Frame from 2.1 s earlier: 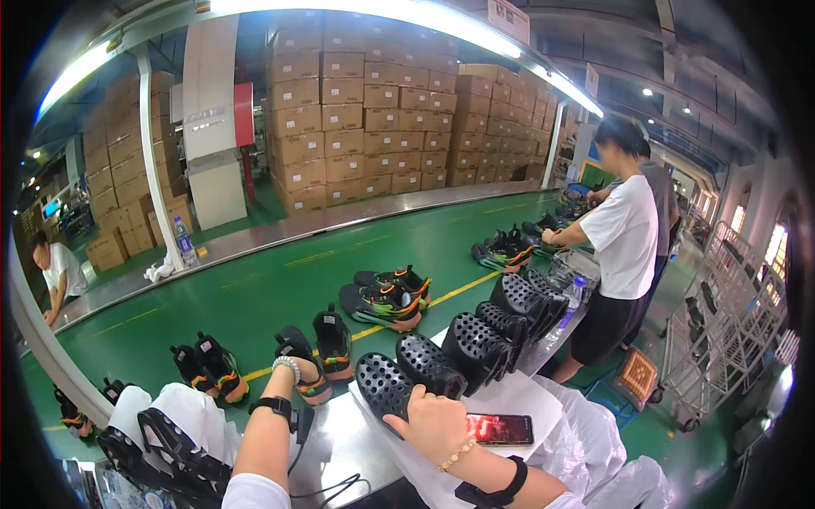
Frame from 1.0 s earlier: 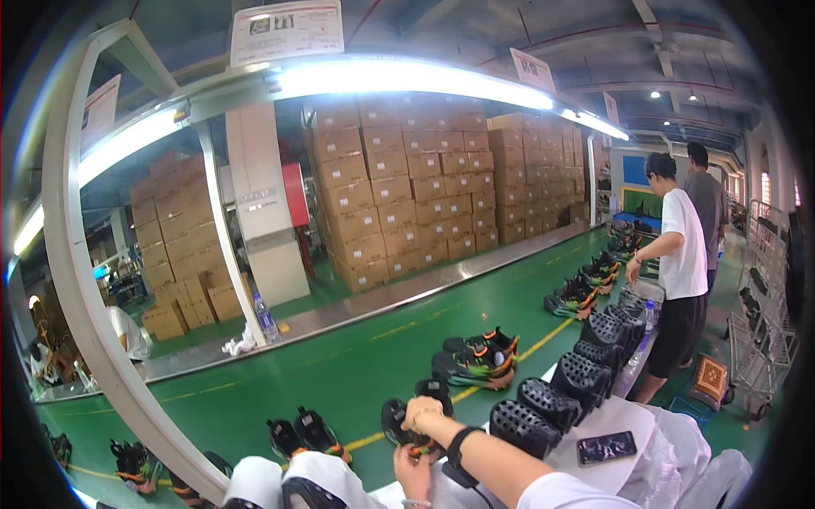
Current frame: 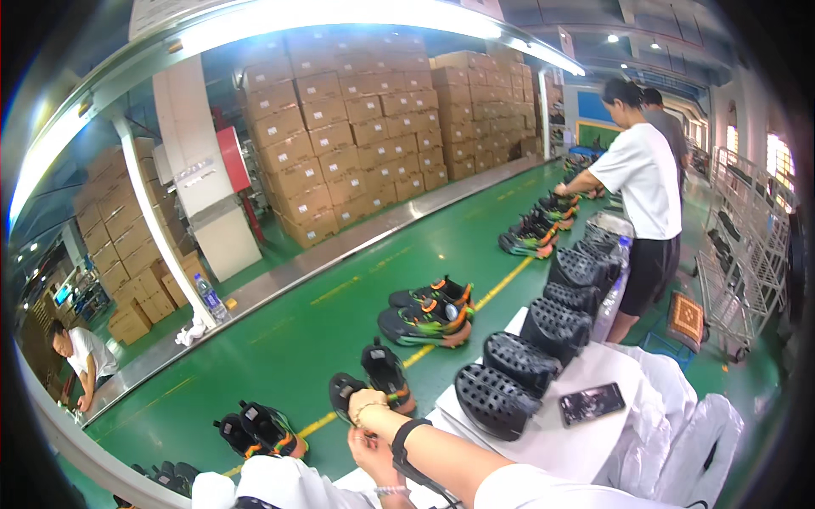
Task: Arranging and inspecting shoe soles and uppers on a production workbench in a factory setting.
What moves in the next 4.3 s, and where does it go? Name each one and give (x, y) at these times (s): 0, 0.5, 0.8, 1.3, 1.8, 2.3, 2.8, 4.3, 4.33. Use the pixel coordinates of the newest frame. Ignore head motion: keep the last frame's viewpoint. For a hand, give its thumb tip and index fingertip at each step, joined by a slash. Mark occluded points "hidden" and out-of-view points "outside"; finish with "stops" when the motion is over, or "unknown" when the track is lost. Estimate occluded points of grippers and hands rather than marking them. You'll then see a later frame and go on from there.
black sneaker with green and orange sole: (346, 397) (344, 416) (339, 410) (337, 413) (347, 402) (316, 421) stops
black sneaker with green and orange sole: (386, 375) (386, 375) (386, 375) (386, 375) (386, 375) (368, 380) (381, 394) (357, 404) (353, 406)
black perforated plastic shoe insert: (520, 360) (505, 365) (503, 363) (508, 368) (514, 367) (500, 354) (507, 360) (510, 354) (509, 354)
left hand: (380, 431)/(365, 425) (342, 428)/(312, 418) (350, 412)/(329, 403) (346, 415)/(322, 406) (330, 383)/(321, 381) (347, 380)/(343, 378) (354, 370)/(348, 364) (384, 411)/(370, 404) (380, 410)/(369, 404)
right hand: (357, 406)/(358, 410) (510, 368)/(502, 339) (526, 385)/(529, 358) (530, 394)/(541, 364) (538, 391)/(545, 356) (535, 396)/(542, 355) (538, 396)/(545, 358) (532, 384)/(545, 348) (533, 383)/(546, 346)

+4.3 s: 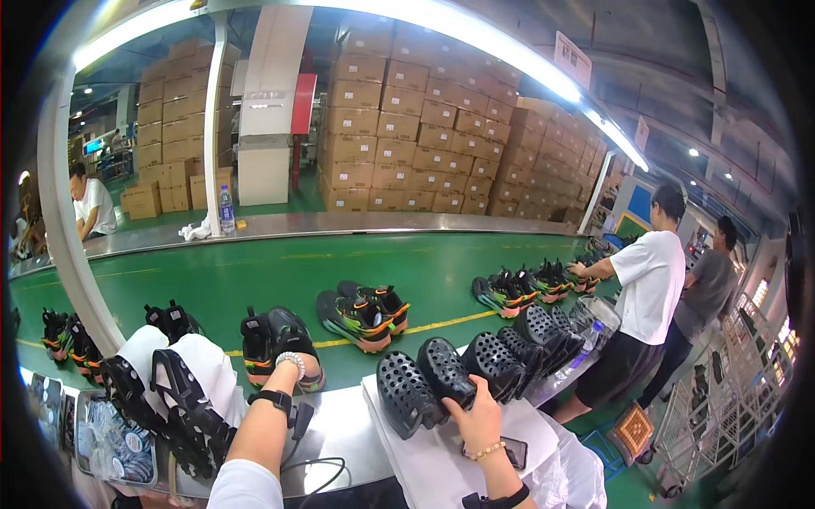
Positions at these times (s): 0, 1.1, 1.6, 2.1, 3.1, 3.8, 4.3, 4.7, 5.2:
black sneaker with green and orange sole: (293, 341) (277, 335) (282, 335) (271, 333) (274, 352) (288, 347) (273, 349) stops
left hand: (317, 364)/(311, 356) (309, 376)/(295, 367) (304, 378)/(294, 369) (294, 379)/(282, 368) (283, 403)/(282, 395) (303, 367)/(307, 367) (323, 370)/(330, 380) (328, 377)/(333, 383) (332, 373)/(335, 382)
right hand: (448, 401)/(476, 376) (287, 347)/(294, 340) (294, 349)/(297, 351) (282, 353)/(284, 348) outside (359, 506)/outside (339, 457)/(331, 450) (338, 457)/(333, 454) (332, 459)/(330, 458)

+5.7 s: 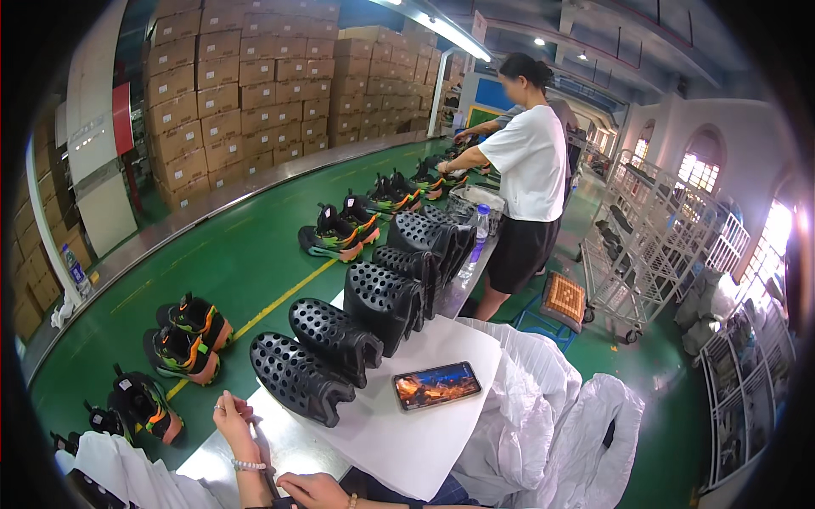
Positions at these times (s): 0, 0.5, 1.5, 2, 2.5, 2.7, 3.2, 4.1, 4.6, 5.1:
left hand: (224, 391)/(237, 403) (236, 396)/(231, 390) (259, 390)/(262, 383) (266, 391)/(269, 385) (235, 401)/(238, 391) (222, 404)/(225, 401) (244, 398)/(247, 398) (248, 392)/(257, 387) (228, 397)/(259, 403) (226, 395)/(252, 409)
right hand: (284, 485)/(279, 480) (284, 484)/(279, 478) (452, 431)/(443, 434) (453, 440)/(447, 443) (452, 434)/(450, 428) (439, 442)/(436, 434) (391, 455)/(381, 453) (394, 438)/(387, 440) (397, 434)/(391, 439) (394, 436)/(382, 433)

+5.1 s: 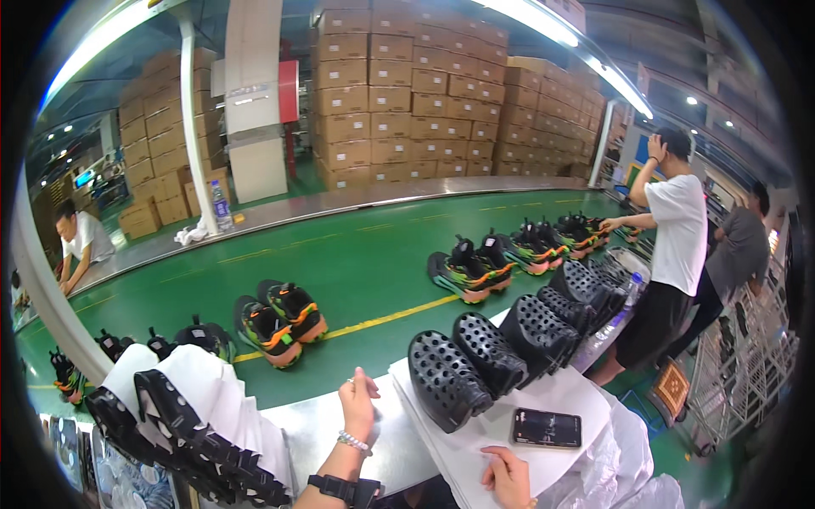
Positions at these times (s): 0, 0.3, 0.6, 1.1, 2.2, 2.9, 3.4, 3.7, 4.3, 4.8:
black sneaker with green and orange sole: (458, 274) (458, 274) (458, 274) (458, 274) (458, 274) (458, 274) (458, 274) (458, 274) (418, 286) (362, 301)
black sneaker with green and orange sole: (490, 263) (490, 263) (490, 263) (490, 263) (490, 263) (490, 263) (490, 263) (490, 263) (454, 277) (402, 294)
left hand: (357, 369)/(375, 390) (363, 369)/(381, 392) (369, 370)/(385, 391) (377, 375)/(391, 391) (420, 409)/(397, 358) (423, 400)/(399, 347) (429, 392)/(405, 342) (410, 390)/(389, 344) (452, 281)/(449, 267) (419, 309)/(399, 307)
right hand: (493, 459)/(483, 454) (492, 461)/(482, 455) (491, 461)/(482, 455) (488, 463)/(484, 452) (484, 461)/(479, 454) (475, 461)/(471, 455) (474, 462)/(470, 455) (474, 462)/(469, 458) (556, 336)/(554, 330) (497, 427)/(494, 421)

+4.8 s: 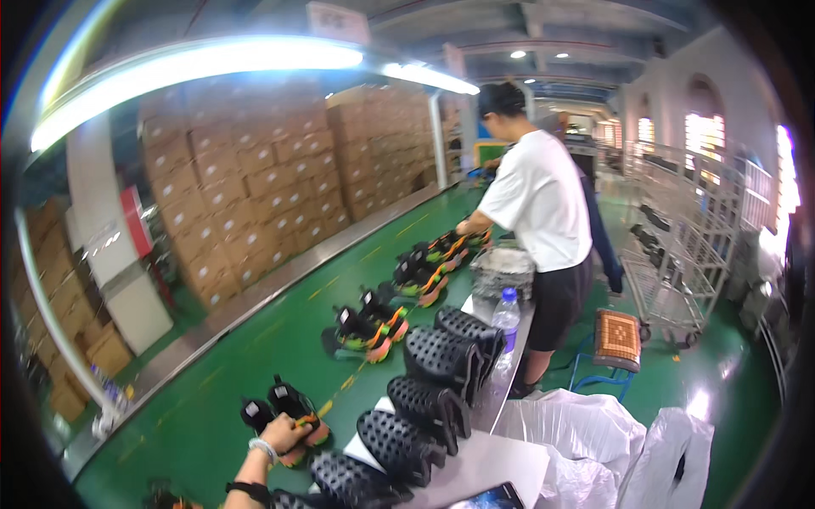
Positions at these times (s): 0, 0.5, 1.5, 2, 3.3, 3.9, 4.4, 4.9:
black sneaker with green and orange sole: (269, 428) (241, 481) (253, 472) (254, 481) (227, 488) (220, 489) (218, 495) (204, 500)
black sneaker with green and orange sole: (298, 410) (255, 474) (209, 499) stops
left hand: (311, 428)/(296, 429) (237, 467)/(239, 470) (279, 475)/(269, 468) (268, 491)/(272, 494) outside outside outside outside
right hand: outside outside outside outside (245, 490)/(251, 481) (244, 491)/(253, 492) (242, 503)/(248, 496) outside

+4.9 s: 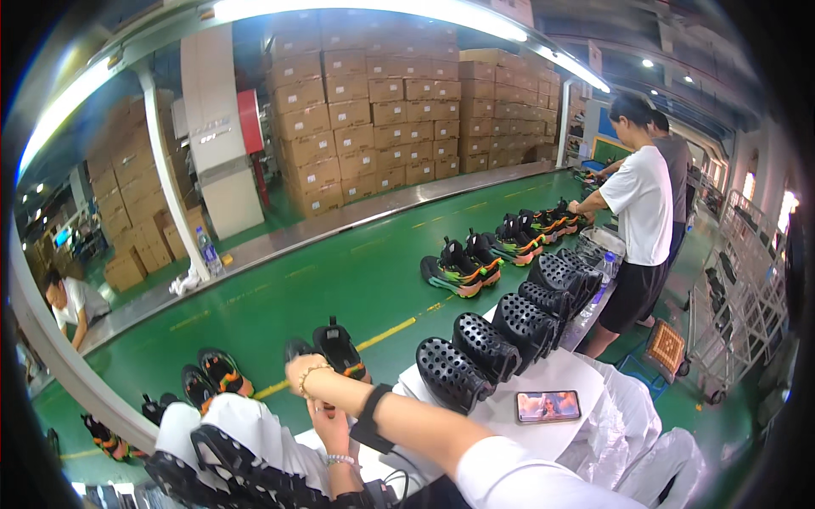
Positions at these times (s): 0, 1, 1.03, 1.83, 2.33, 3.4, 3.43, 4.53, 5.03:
black sneaker with green and orange sole: (304, 363) (301, 375) (300, 374) (284, 379) stops
black sneaker with green and orange sole: (341, 352) (341, 352) (341, 352) (325, 352) (340, 366) (349, 350) (336, 358) (308, 364) (304, 369)
black perforated plastic shoe insert: (486, 345) (483, 342) (483, 342) (486, 345) (479, 352) (368, 293) (348, 307) hidden hidden
left hand: (337, 400)/(327, 394) (317, 397)/(311, 399) (315, 395)/(310, 397) (330, 354)/(325, 349) (353, 358)/(353, 347) (359, 359)/(348, 357) (360, 364)/(346, 361) (360, 392)/(342, 385) (356, 395)/(340, 390)
right hand: (299, 389)/(306, 381) (494, 368)/(504, 335) (494, 369)/(506, 335) (495, 377)/(510, 341) (483, 378)/(500, 345) (385, 318)/(408, 295) (370, 324)/(390, 303) (336, 369)/(337, 364) (335, 376)/(330, 368)

